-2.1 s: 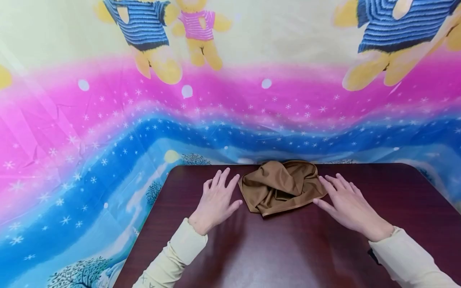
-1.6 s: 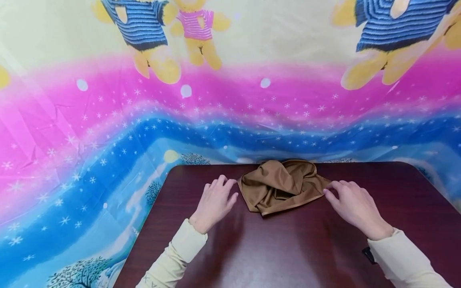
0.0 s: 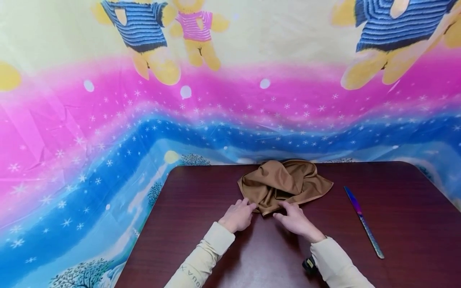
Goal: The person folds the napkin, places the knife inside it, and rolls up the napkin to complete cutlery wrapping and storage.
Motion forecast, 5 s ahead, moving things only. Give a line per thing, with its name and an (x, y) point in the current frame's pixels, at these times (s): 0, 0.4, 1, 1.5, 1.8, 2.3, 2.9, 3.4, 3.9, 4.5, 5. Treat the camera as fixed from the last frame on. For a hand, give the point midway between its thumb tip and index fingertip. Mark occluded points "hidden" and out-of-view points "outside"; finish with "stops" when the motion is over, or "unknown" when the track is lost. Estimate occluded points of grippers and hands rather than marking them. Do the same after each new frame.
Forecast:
brown satin napkin: (282, 186) (283, 186) (279, 196) (276, 200) (277, 201) (281, 210) (278, 212) (276, 227) (276, 229) (274, 245) (274, 245)
left hand: (255, 213) (253, 213) (234, 201) (231, 208) (248, 222) (241, 224) (236, 228) (229, 225) (232, 226) (237, 214) (238, 211)
right hand: (279, 209) (281, 205) (309, 199) (311, 213) (313, 216) (311, 239) (326, 221) (332, 232) (312, 226) (309, 221) (296, 214)

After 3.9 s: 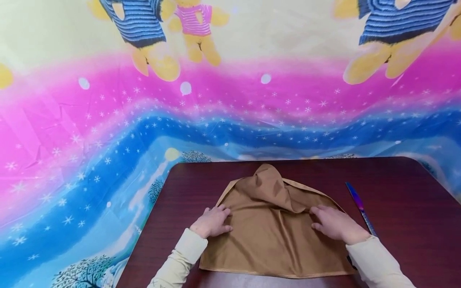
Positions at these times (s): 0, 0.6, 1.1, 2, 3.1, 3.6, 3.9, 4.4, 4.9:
brown satin napkin: (277, 226) (276, 242) (276, 241) (276, 237) (278, 230) stops
left hand: (234, 223) (238, 210) (239, 208) (210, 206) (212, 207) (226, 216) (221, 220) (226, 223) (230, 226)
right hand: (314, 222) (310, 217) (298, 210) (336, 208) (333, 180) (320, 216) (333, 219) (338, 199) (328, 205)

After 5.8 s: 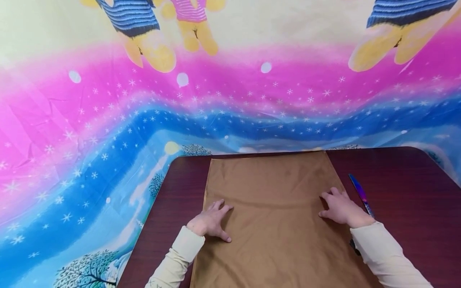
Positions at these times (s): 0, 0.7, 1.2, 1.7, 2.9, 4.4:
left hand: (233, 225) (238, 220) (238, 219) (232, 238) (230, 242) (204, 280)
right hand: (324, 206) (320, 212) (321, 211) (325, 228) stops

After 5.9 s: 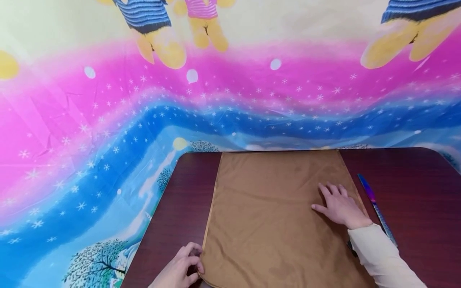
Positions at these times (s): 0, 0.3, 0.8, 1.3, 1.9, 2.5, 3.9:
left hand: (202, 277) (204, 276) (207, 271) (212, 264) (218, 251) (229, 240) (253, 212)

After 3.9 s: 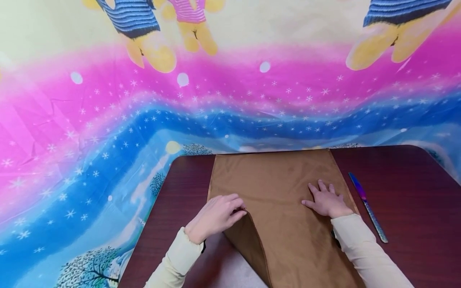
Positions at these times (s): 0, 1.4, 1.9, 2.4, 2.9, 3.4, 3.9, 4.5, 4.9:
brown satin napkin: (284, 216) (287, 214) (288, 214) (289, 213) (290, 212) (291, 211) (293, 209) (294, 208) (296, 206)
left hand: (246, 214) (264, 197) (266, 193) (267, 190) (269, 189) (259, 214) (254, 237) (259, 234) (262, 229)
right hand: (309, 194) (307, 194) (290, 197) (274, 208) (271, 204) (272, 201) (274, 196) (281, 187) (287, 182)

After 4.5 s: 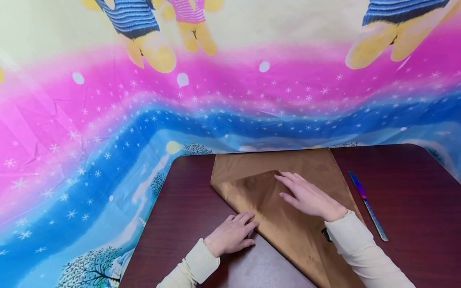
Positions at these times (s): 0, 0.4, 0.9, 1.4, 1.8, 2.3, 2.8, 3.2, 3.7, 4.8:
brown satin napkin: (294, 207) (296, 206) (298, 204) (300, 202) (302, 200) (303, 198) (305, 196) stops
left hand: (259, 233) (263, 228) (266, 225) (270, 222) unknown
right hand: (281, 187) (287, 182) (296, 174) (304, 168) (312, 167) (316, 162) (318, 156) (321, 151) (323, 146) (319, 159)

